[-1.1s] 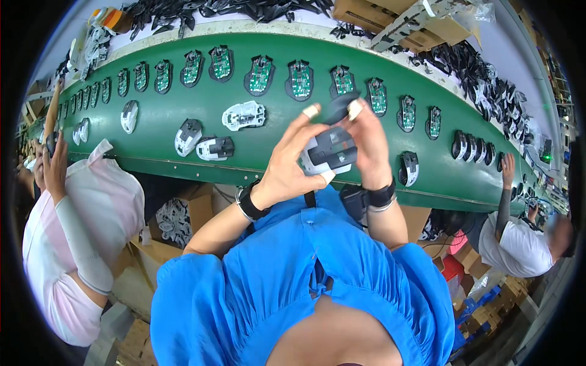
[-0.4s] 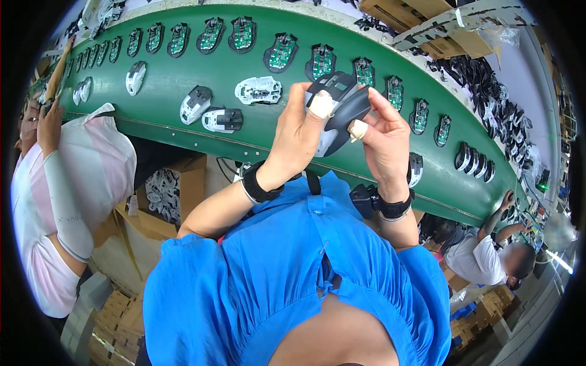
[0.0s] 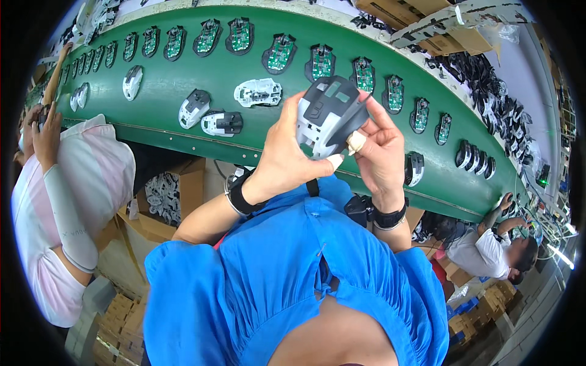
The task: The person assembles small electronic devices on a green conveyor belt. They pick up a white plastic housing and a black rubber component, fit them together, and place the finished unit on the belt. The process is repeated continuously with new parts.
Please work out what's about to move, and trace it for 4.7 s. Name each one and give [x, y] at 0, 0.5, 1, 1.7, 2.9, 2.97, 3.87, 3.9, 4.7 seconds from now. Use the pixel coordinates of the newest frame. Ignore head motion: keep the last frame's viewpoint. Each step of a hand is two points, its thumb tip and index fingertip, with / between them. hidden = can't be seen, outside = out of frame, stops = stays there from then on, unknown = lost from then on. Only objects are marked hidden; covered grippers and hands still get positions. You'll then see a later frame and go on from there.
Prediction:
white and grey mouse housing: [328, 117] [333, 172] [285, 40] [205, 52] [291, 109] [283, 98] [220, 76] [219, 78] [266, 91]
black rubber side grip: [350, 124] [358, 195] hidden hidden hidden hidden hidden hidden hidden
black rubber side grip: hidden hidden hidden hidden [308, 48] [310, 44] [273, 92] [273, 94] [312, 91]
left hand: [340, 159]/[313, 94] [325, 214]/[333, 149] [271, 63]/[301, 64] [220, 73]/[242, 66] [294, 141]/[297, 79] [291, 132]/[291, 74] [272, 100]/[258, 68] [273, 105]/[259, 69] [285, 129]/[279, 90]
right hand: [349, 134]/[359, 91] [338, 217]/[339, 144] [301, 111]/[305, 62] outside [310, 69]/[314, 62] [319, 63]/[322, 56] [276, 124]/[282, 112] [278, 129]/[283, 109] [309, 94]/[303, 61]

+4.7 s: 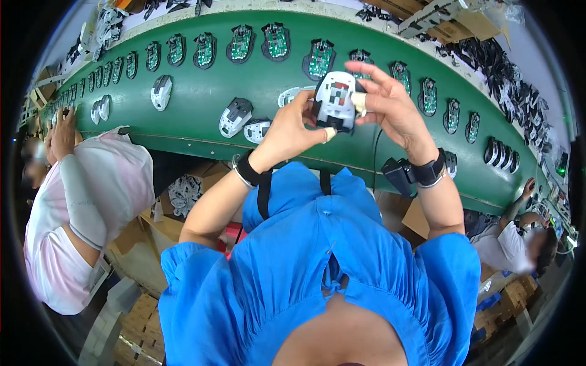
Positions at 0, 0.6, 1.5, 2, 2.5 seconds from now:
white and grey mouse housing: [335, 101] [352, 121] [427, 145] [439, 139] hidden
black rubber side grip: [357, 96] [352, 127] hidden hidden hidden
left hand: [334, 133]/[322, 94] [333, 149]/[322, 102] [281, 149]/[283, 115] [273, 122]/[257, 90] [290, 114]/[285, 92]
right hand: [358, 99]/[347, 67] [365, 119]/[366, 82] [421, 144]/[436, 150] [336, 36]/[338, 22] outside

